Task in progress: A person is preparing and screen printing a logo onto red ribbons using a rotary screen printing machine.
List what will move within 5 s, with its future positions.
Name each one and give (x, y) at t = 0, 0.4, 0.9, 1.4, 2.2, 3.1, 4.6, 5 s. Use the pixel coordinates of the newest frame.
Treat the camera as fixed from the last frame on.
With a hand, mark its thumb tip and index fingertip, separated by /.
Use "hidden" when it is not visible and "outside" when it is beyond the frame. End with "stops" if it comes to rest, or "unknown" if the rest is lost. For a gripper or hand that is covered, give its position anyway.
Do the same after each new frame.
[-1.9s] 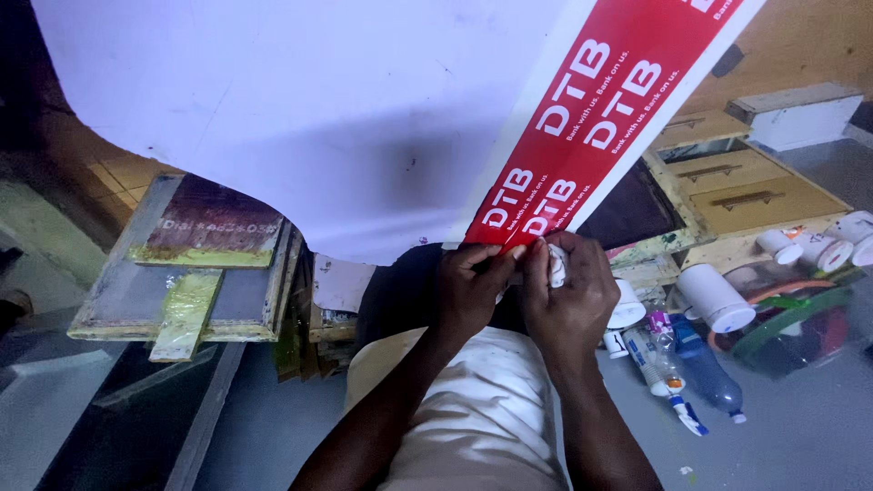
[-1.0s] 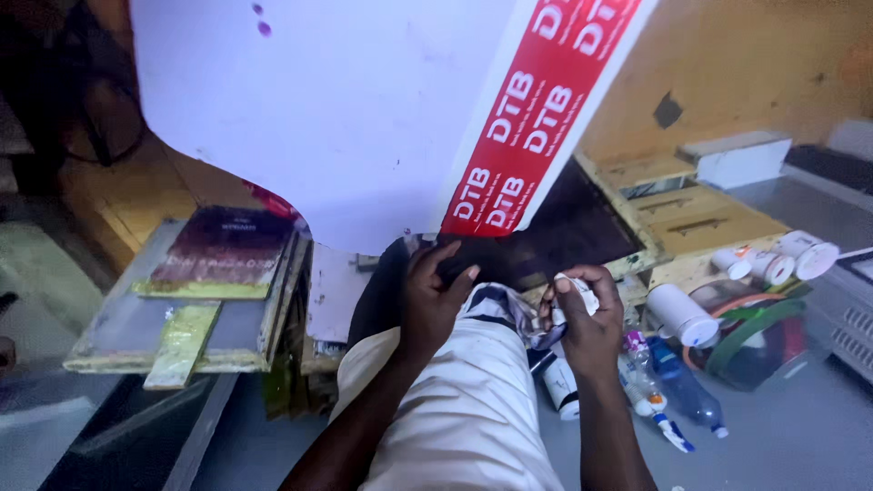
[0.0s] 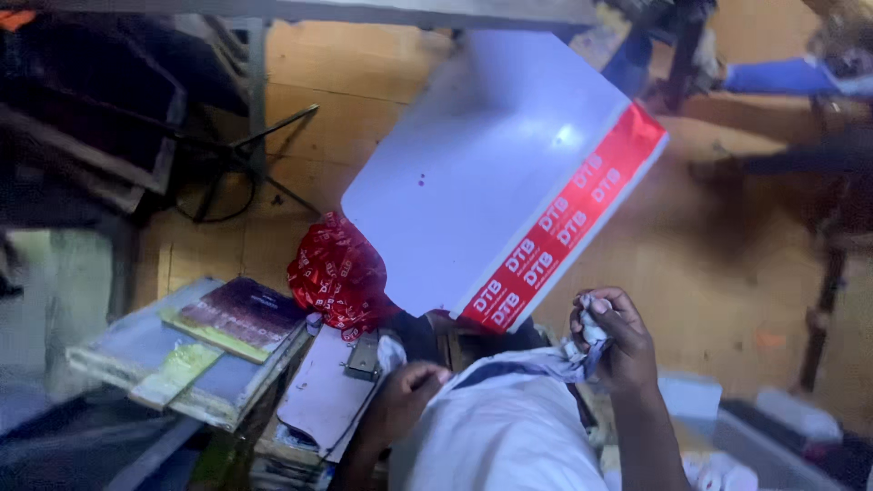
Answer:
white stained rag: (587, 334) (596, 305) (593, 317) (576, 311) (572, 317) (542, 335) (528, 331) (530, 306)
left hand: (442, 370)/(449, 373) (530, 399)/(527, 390) (549, 343)/(545, 338) (520, 320)/(509, 315) (522, 319)/(508, 309) (534, 326)/(534, 321) (528, 323)/(526, 316) (518, 317)/(517, 309)
right hand: (595, 307)/(595, 303) (608, 315)/(588, 295) (573, 304)/(562, 296) (559, 300)/(553, 292) (561, 303)/(557, 296) (536, 324)/(538, 325) (539, 339)/(524, 334) (519, 301)/(520, 297)

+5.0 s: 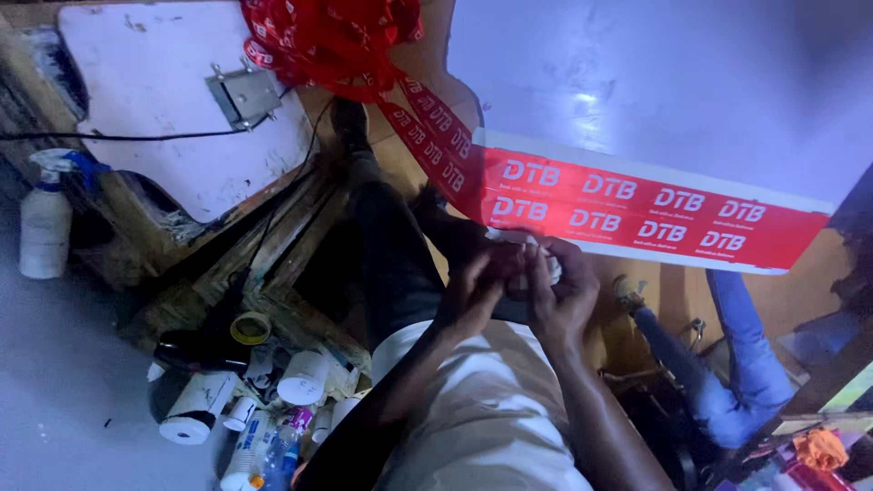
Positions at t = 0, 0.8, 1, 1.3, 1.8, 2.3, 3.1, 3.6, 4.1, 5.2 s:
white stained rag: (540, 266) (516, 244) (518, 247) (517, 240) (518, 236) (515, 243) (532, 251) (519, 240) stops
left hand: (510, 259)/(513, 251) (492, 252)/(491, 235) (487, 253)/(487, 241) (494, 245)/(490, 231) (491, 264)/(488, 250) (493, 264)/(493, 245) (485, 259)/(486, 242) (490, 256)/(488, 240) (491, 247)/(490, 234) (488, 248)/(488, 233)
right hand: (538, 249)/(540, 246) (511, 220)/(520, 226) (510, 220)/(517, 226) (512, 217)/(516, 219) (508, 209)/(515, 214) (509, 222)/(508, 235) (519, 236)/(546, 227) (508, 217)/(518, 213) stops

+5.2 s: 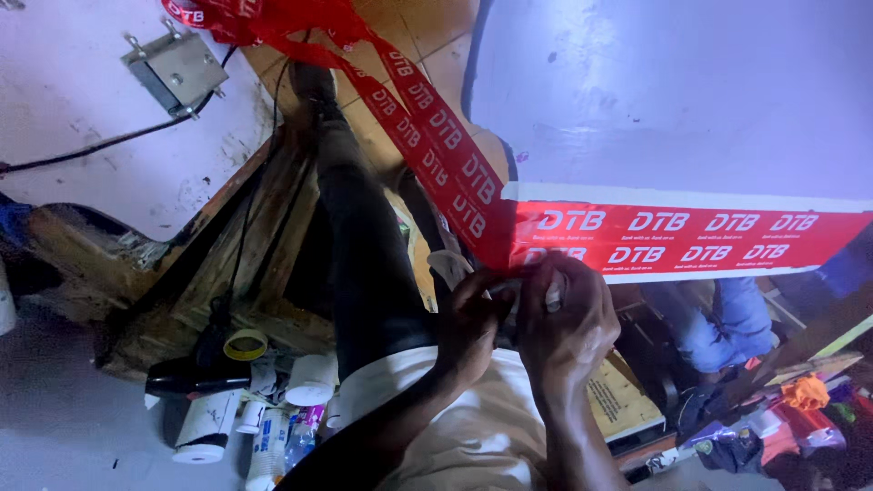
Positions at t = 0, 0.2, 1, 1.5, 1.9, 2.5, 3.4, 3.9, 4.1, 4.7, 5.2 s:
white stained rag: (554, 292) (550, 295) (529, 357) (558, 362) (585, 339) (537, 291) (493, 338) (414, 366) (372, 376) (306, 432) (240, 466)
left hand: (515, 289)/(511, 269) (515, 287)/(510, 265) (481, 311)/(479, 311) (551, 383)/(538, 361) (548, 343)/(541, 331) (486, 249)/(477, 231) (516, 359)/(523, 367) (398, 390)/(376, 359) (342, 394)/(339, 369) (311, 449)/(277, 457) outside
right hand: (541, 258)/(553, 261) (543, 264)/(550, 265) (527, 352)/(531, 344) (602, 373)/(592, 371) (613, 377)/(618, 358) (565, 329)/(571, 312) (516, 419)/(517, 413) (411, 464)/(409, 418) outside outside outside

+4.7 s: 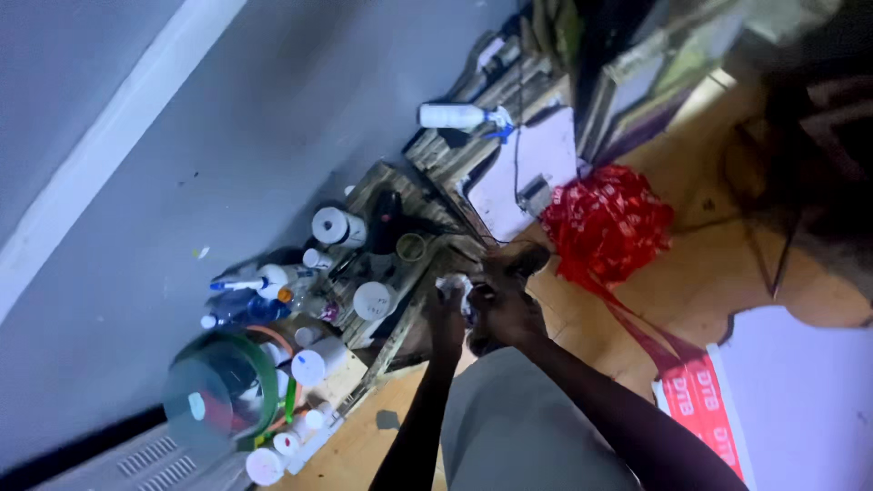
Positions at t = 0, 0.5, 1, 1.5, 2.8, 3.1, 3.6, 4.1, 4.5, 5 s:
white stained rag: (458, 296) (418, 257) (460, 285) stops
red satin ribbon with DTB logos: (686, 416) (686, 416) (686, 416) (686, 416) outside outside outside outside (774, 477) (766, 464)
left hand: (473, 299)/(468, 278) (424, 279)/(406, 264) (637, 424)/(630, 416) (626, 350)/(614, 347) (651, 358)/(643, 356) (650, 360)/(640, 358) (653, 347)/(649, 342) (609, 211)/(605, 213) (594, 180)/(591, 176) (591, 166)/(586, 162)
right hand: (483, 300)/(479, 293) (443, 294)/(435, 288) (665, 456)/(659, 452) outside outside outside outside outside outside outside

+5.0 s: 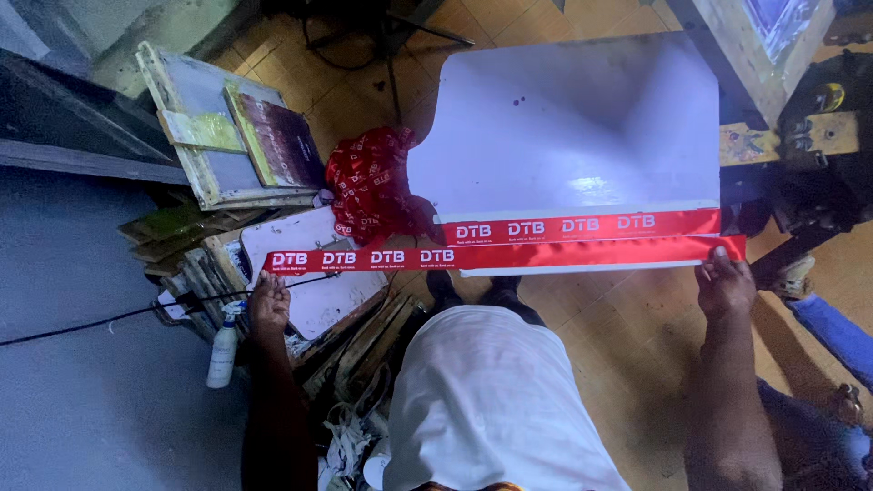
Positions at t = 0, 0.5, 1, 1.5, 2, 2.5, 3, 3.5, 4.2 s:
red satin ribbon with DTB logos: (505, 255) (503, 254) (499, 256) (497, 256) (497, 257) (502, 256) (498, 255) (493, 255) (584, 246)
left hand: (266, 271)/(265, 269) (260, 269)/(260, 271) (257, 274)/(263, 275) (259, 273)/(256, 273) (261, 275)/(261, 273) (268, 270)/(266, 276) (267, 271)/(262, 271) (266, 272)/(260, 269) (529, 317)/(524, 266)
right hand: (718, 245)/(728, 264) (715, 244)/(719, 258) (712, 245)/(725, 266) (713, 246)/(719, 263) (710, 247)/(719, 260) (711, 247)/(718, 258) (710, 245)/(719, 247) (704, 245)/(717, 250) (512, 290)/(519, 261)

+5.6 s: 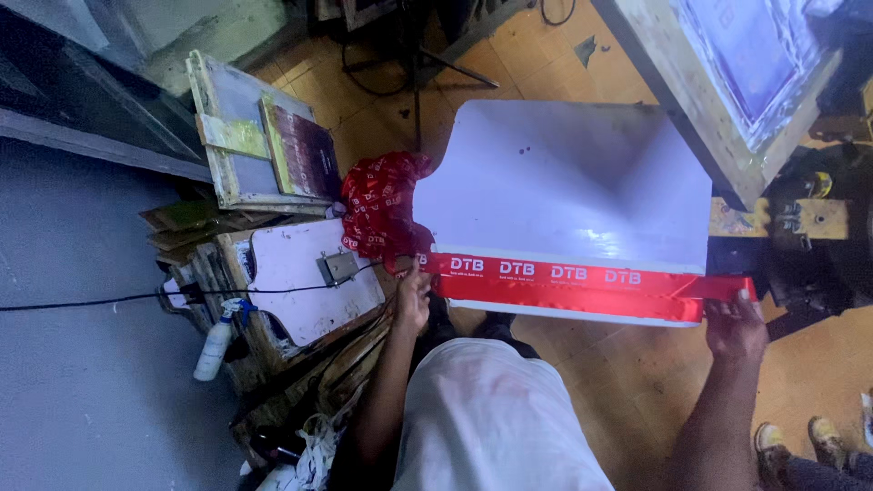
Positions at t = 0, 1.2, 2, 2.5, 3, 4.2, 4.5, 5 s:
red satin ribbon with DTB logos: (570, 276) (533, 286) (502, 274) (510, 280) (506, 279) (493, 280) (487, 279) (484, 282)
left hand: (413, 259)/(426, 262) (321, 280)/(320, 274) (288, 265)/(285, 261) (273, 273)/(276, 276) (273, 263)/(274, 263) (267, 265)/(262, 268) stops
right hand: (738, 286)/(739, 289) (705, 301)/(728, 306) (696, 314)/(695, 297) (731, 305)/(713, 309) (720, 302)/(726, 313) (706, 295)/(712, 301) (703, 293)/(710, 301) (702, 294)/(718, 313)

